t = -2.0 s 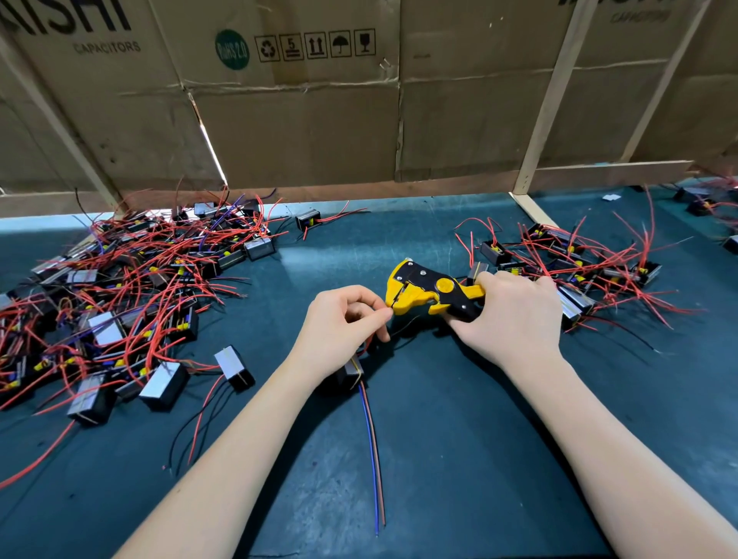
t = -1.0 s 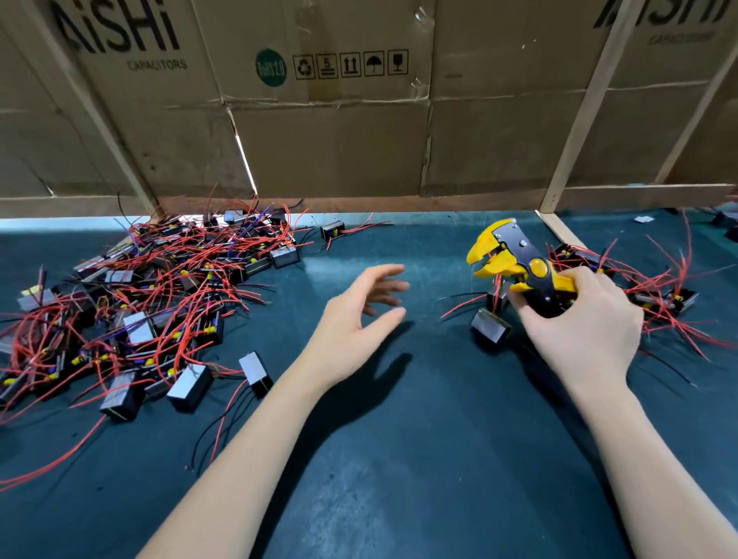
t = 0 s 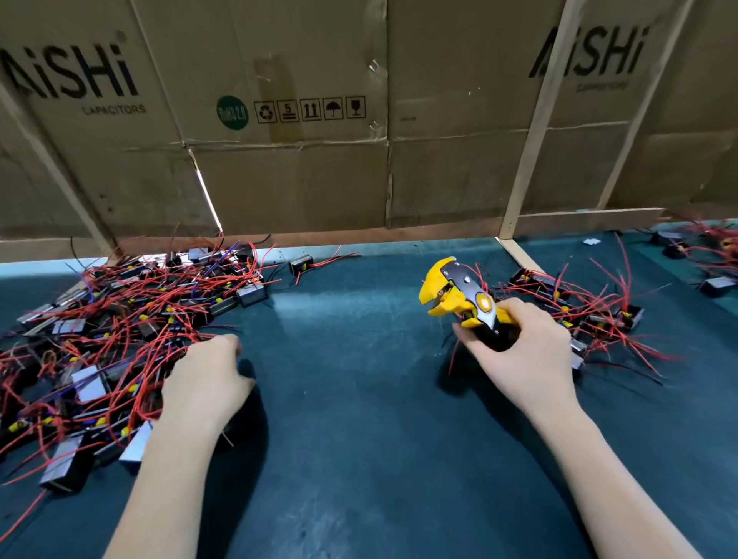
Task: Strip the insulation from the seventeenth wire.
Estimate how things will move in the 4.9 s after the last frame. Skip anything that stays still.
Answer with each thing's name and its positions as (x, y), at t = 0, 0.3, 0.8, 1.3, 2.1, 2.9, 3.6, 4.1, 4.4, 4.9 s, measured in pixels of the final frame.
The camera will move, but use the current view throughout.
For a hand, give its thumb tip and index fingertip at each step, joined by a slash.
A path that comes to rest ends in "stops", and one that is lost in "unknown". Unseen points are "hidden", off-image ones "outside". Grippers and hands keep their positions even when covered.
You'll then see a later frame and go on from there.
yellow and black wire stripper: (467, 297) (418, 344) (460, 294) (457, 302) (464, 304) (435, 319) (431, 329) (441, 322) (434, 321) (424, 325)
black module with red and black wires: hidden hidden (343, 375) (358, 372) (347, 379) (349, 403) (351, 410) (346, 418) (345, 432) (346, 436)
left hand: (259, 373)/(241, 354) (259, 392)/(218, 379) (345, 379)/(362, 362) (375, 380)/(376, 343) (333, 333)/(304, 372) (369, 345)/(378, 365) (373, 352)/(382, 376) (365, 334)/(374, 384) (388, 356)/(378, 408) (387, 361)/(378, 412)
right hand: (454, 329)/(482, 331) (418, 367)/(449, 350) (451, 320)/(477, 321) (418, 343)/(421, 345) (443, 327)/(470, 340) (441, 347)/(488, 338) (432, 352)/(478, 360) (445, 347)/(490, 338) (442, 346)/(483, 332) (433, 345)/(472, 333)

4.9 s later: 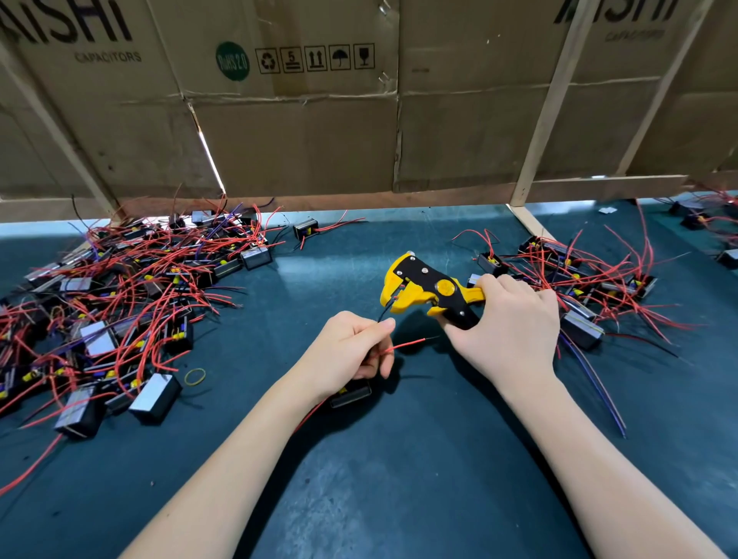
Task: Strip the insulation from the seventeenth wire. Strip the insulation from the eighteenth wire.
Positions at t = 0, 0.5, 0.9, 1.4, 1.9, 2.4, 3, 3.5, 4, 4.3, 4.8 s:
yellow and black wire stripper: (430, 288) (434, 290) (442, 285) (496, 249) (432, 310) (505, 245) (423, 297) (447, 283) (462, 272) (450, 280) (451, 281)
black module with red and black wires: (349, 394) (347, 395) (353, 387) (483, 318) hidden hidden hidden hidden hidden hidden hidden
black module with blue, red and black wires: hidden hidden hidden hidden hidden hidden (380, 345) (388, 329) (391, 355) (395, 356) (398, 355)
left hand: (392, 322)/(382, 371) (391, 325)/(379, 375) (384, 311)/(390, 351) (356, 299)/(351, 256) (204, 300)/(203, 295) (241, 265)/(241, 252) (378, 323)/(383, 314) (370, 300)/(371, 314) (390, 328)/(368, 333) (393, 335)/(380, 328) (388, 332)/(390, 332)
right hand: (438, 309)/(478, 298) (447, 313)/(484, 300) (454, 308)/(492, 290) (491, 273)/(528, 271) (441, 326)/(472, 309) (488, 267)/(516, 274) (415, 324)/(439, 316) (437, 309)/(461, 309) (446, 298)/(467, 301) (447, 304)/(476, 301) (450, 304)/(484, 300)

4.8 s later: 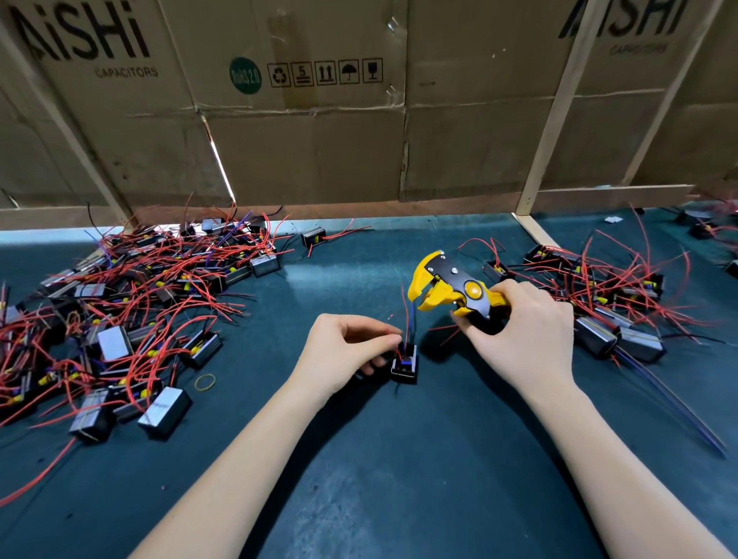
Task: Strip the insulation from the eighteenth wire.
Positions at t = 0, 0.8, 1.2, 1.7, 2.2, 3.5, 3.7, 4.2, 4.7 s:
yellow and black wire stripper: (458, 289) (433, 311) (427, 308) (435, 311) (440, 301) (459, 298) (459, 300) (451, 300) (472, 281)
black module with blue, red and black wires: (405, 363) (404, 372) (404, 376) (397, 380) (380, 375) (384, 354) (377, 352) (370, 340) (396, 356)
left hand: (395, 340)/(397, 340) (397, 341)/(403, 354) (401, 346)/(403, 358) (401, 351)/(404, 368) (396, 342)/(399, 364) (410, 370)/(417, 357) (404, 356)/(402, 355) (395, 336)/(388, 341) (399, 330)/(400, 339)
right hand: (456, 312)/(491, 308) (454, 325)/(482, 310) (464, 301)/(482, 295) (460, 312)/(488, 312) (455, 317)/(494, 330) (472, 322)/(502, 309) (474, 324)/(502, 309) (474, 324)/(498, 305) (482, 307)/(511, 291)

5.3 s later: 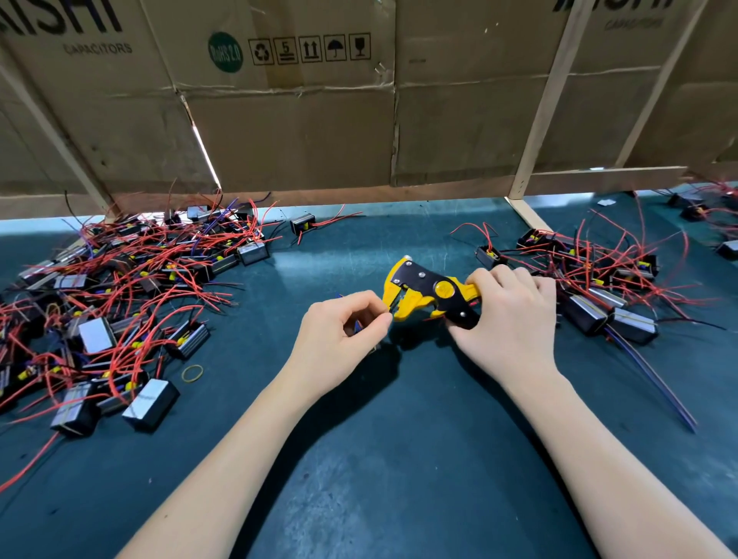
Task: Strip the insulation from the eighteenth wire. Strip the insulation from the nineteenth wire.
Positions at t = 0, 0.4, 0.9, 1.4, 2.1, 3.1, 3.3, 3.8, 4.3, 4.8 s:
yellow and black wire stripper: (430, 292) (432, 289) (428, 295) (433, 296) (489, 250) (467, 269) (474, 260) (457, 274) (445, 276) (419, 294)
black module with blue, red and black wires: (366, 335) (365, 343) (360, 351) (360, 355) (420, 324) hidden hidden hidden hidden hidden
black module with short red and black wires: (189, 340) (189, 340) (189, 340) (189, 340) (189, 340) (360, 326) (352, 324) (352, 337) (365, 351) (368, 349)
left hand: (382, 318)/(383, 331) (382, 326)/(379, 341) (380, 328)/(378, 343) (379, 329)/(377, 345) (369, 318)/(394, 293) (371, 338)/(378, 296) (376, 335)/(369, 295) (358, 321)/(362, 316) (380, 326)/(374, 329) (381, 325)/(381, 329)
right hand: (458, 313)/(481, 296) (454, 308)/(482, 298) (452, 312)/(480, 313) (441, 308)/(479, 314) (480, 274)/(509, 275) (458, 295)/(482, 294) (439, 287)/(441, 292) (422, 312)/(406, 323) (449, 305)/(485, 296) (447, 324)/(472, 291)

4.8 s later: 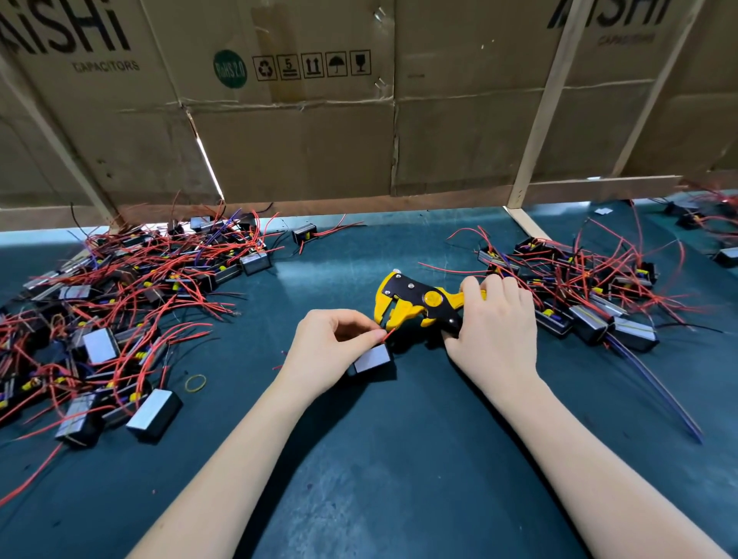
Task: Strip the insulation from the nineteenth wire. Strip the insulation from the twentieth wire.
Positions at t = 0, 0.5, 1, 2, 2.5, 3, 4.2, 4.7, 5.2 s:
yellow and black wire stripper: (420, 303) (423, 308) (442, 290) (424, 304) (420, 312) (465, 276) (411, 330) (461, 273) (459, 278)
black module with short red and black wires: (370, 358) (374, 363) (367, 358) (375, 362) (374, 365) (425, 332) hidden hidden hidden
left hand: (382, 334)/(382, 338) (385, 333)/(383, 349) (375, 331)/(375, 341) (385, 340)/(374, 349) (384, 342)/(375, 349) (393, 331)/(393, 284) (189, 329)/(191, 315) (224, 263)/(224, 248) (368, 303)/(384, 316)
right hand: (448, 333)/(472, 300) (454, 335)/(476, 317) (460, 319)/(492, 294) (448, 325)/(473, 308) (443, 328)/(468, 328) (467, 302)/(498, 295) (422, 345)/(444, 312) (453, 296)/(484, 303) (458, 302)/(494, 302)

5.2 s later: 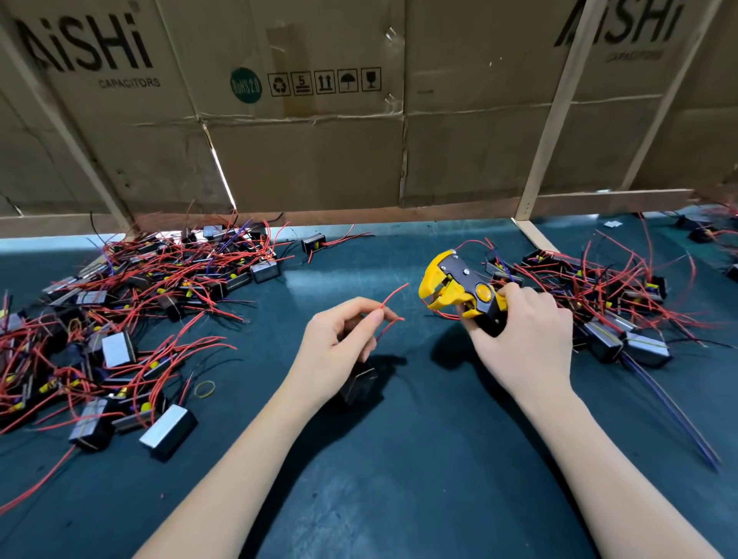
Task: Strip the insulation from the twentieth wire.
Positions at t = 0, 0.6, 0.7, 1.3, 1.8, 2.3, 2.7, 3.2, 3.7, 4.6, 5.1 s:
yellow and black wire stripper: (466, 289) (460, 298) (458, 300) (456, 302) (455, 304) (457, 301) (456, 302) (454, 304) (446, 308) (445, 318) (459, 310)
black module with long red wires: (359, 385) (345, 399) (347, 407) (359, 424) (376, 376) (375, 366) (360, 350) (360, 354) (377, 366) (375, 383) (369, 388)
left hand: (375, 313)/(391, 327) (369, 364)/(355, 368) (377, 386)/(355, 382) (404, 410)/(353, 403) (414, 395)/(387, 377) (387, 358)/(388, 356) (391, 359)/(389, 355) (393, 358)/(391, 360) (394, 338)/(389, 349) (391, 351)/(385, 363) (392, 352)/(382, 364)
right hand: (465, 314)/(501, 314) (458, 318)/(493, 322) (457, 320)/(492, 322) (456, 324)/(491, 326) (455, 325)/(489, 325) (459, 324)/(491, 325) (457, 325)/(490, 324) (458, 327)/(490, 325) (462, 329)/(494, 316) (462, 340)/(487, 340) (470, 333)/(498, 318)

